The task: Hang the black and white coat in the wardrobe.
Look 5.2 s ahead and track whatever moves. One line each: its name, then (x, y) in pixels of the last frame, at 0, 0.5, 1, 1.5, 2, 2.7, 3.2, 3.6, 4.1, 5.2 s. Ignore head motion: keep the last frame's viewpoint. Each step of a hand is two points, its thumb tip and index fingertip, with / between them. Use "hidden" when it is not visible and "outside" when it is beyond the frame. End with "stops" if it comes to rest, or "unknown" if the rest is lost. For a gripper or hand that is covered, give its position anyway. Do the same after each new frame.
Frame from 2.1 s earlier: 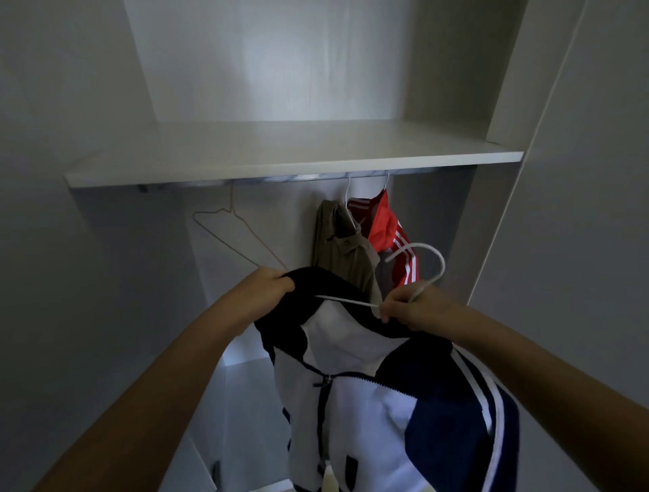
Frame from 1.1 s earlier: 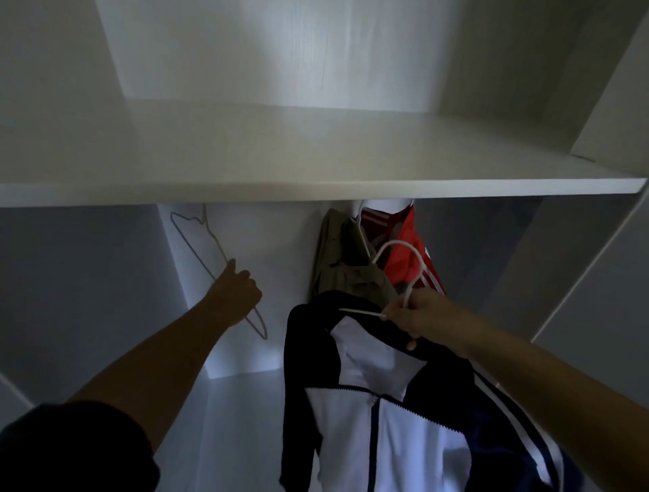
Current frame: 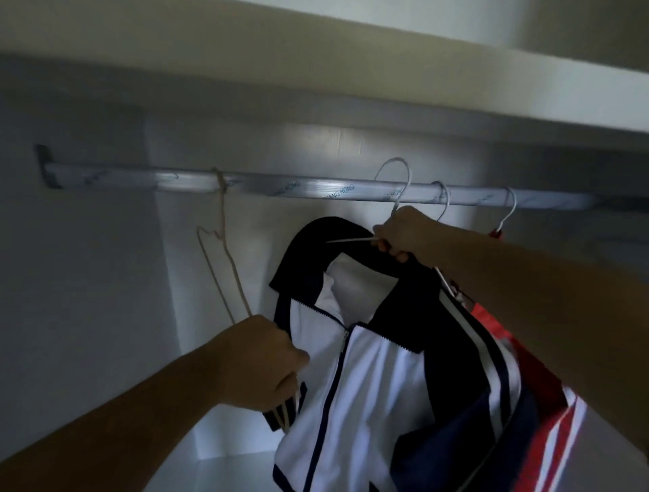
black and white coat: (390, 375) (404, 369) (415, 374) (407, 380) (418, 373) (398, 402) (367, 402) (385, 373) (412, 371) (421, 396)
white hanger: (393, 218) (396, 244) stops
beige wire hanger: (231, 289) (257, 296) stops
left hand: (293, 363)/(275, 371) (356, 337)/(341, 339) (363, 357)/(357, 366) (358, 340)/(357, 350) (370, 343)/(371, 348) (338, 360)/(341, 372) (335, 364)/(325, 364) (340, 357)/(330, 362) (404, 312)/(390, 287) (411, 262)/(390, 265)
right hand: (378, 234)/(381, 248) (395, 274)/(401, 271) (432, 269)/(430, 253) (441, 273)/(417, 262) (443, 274)/(422, 266) (377, 371)/(364, 365) (348, 362)/(341, 360) (368, 260)/(380, 268) (431, 277)/(433, 281) (505, 403)/(525, 417)

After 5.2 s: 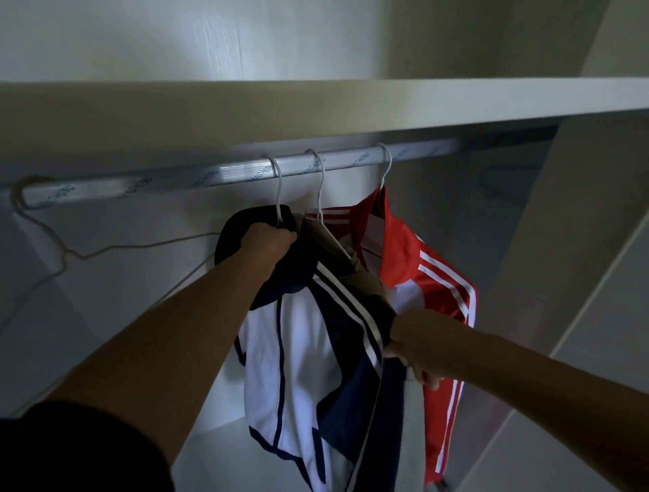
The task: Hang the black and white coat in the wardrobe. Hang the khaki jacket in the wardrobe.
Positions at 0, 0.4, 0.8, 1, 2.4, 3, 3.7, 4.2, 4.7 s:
right hand: (385, 343)/(401, 350) (381, 336)/(395, 348) (377, 364)/(389, 367) (347, 300)/(359, 278) unknown

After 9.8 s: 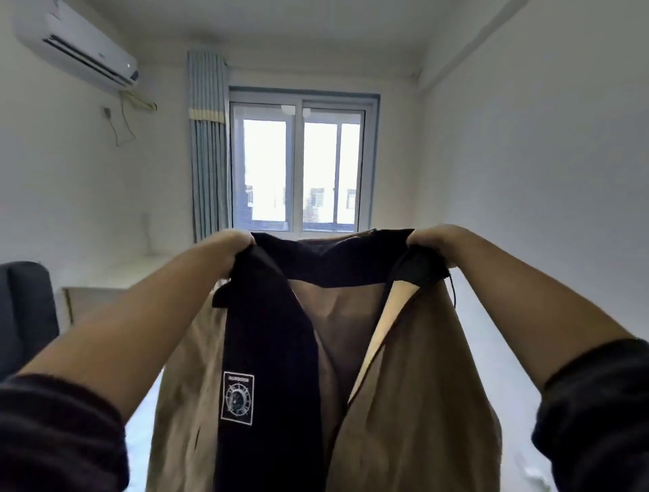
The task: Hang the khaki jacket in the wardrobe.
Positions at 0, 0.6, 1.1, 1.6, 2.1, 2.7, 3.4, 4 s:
khaki jacket with black panels: (330, 365) outside outside outside outside outside outside outside
left hand: (250, 254)/(256, 262) outside outside outside outside outside outside outside
right hand: (409, 249)/(412, 256) outside outside outside outside outside outside outside

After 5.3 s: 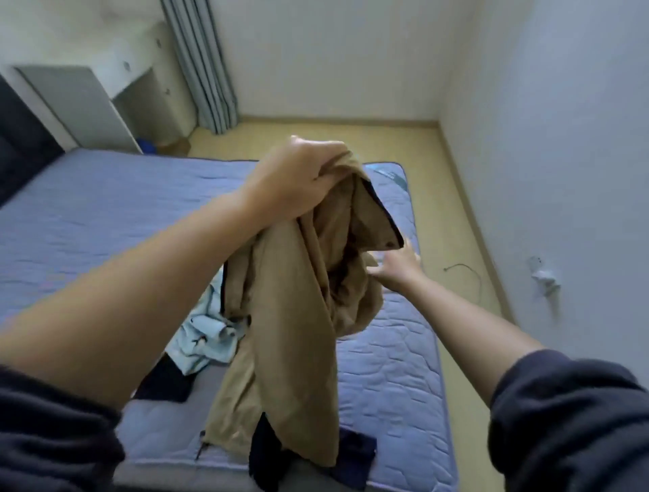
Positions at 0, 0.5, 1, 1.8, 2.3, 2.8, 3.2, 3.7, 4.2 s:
khaki jacket with black panels: (299, 304) (265, 202) (284, 218) (353, 322) (353, 323) (339, 338) (347, 332) (345, 332) (330, 343)
right hand: (355, 265)/(371, 240) outside/(334, 6) (324, 0)/outside (346, 424)/(364, 418) (367, 417)/(363, 420) (320, 403)/(321, 405) (425, 376)/(430, 361) (427, 342)/(427, 341) (343, 375)/(339, 370)

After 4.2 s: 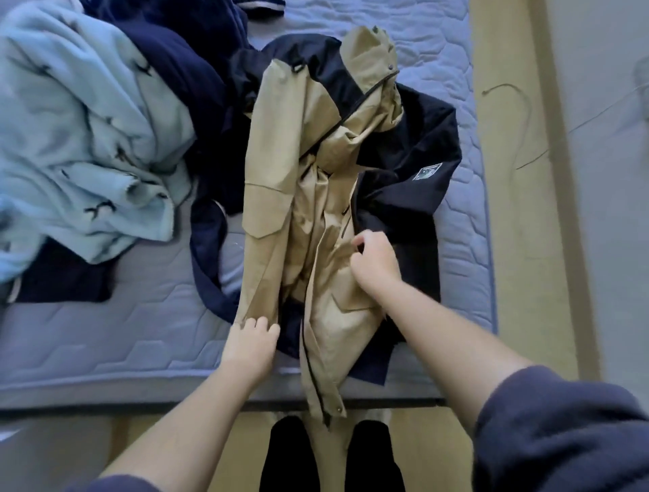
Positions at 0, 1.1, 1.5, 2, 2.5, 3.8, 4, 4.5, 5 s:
khaki jacket with black panels: (335, 203) (331, 239) (335, 243) (332, 251) (328, 259) (336, 252) (333, 247) (331, 239) (329, 235)
left hand: (273, 343)/(274, 328) (302, 364)/(305, 361) (309, 359)/(311, 359) (291, 364)/(288, 369) (293, 354)/(289, 354) (308, 361)/(315, 368) (303, 359)/(308, 372) (295, 362)/(298, 372) (275, 363)/(280, 370)
right hand: (359, 252)/(351, 244) (295, 406)/(287, 403) (294, 406)/(282, 395) (317, 401)/(320, 384) (314, 384)/(319, 375) (327, 378)/(339, 369) (333, 396)/(331, 374) (323, 387)/(317, 377) (303, 353)/(305, 358)

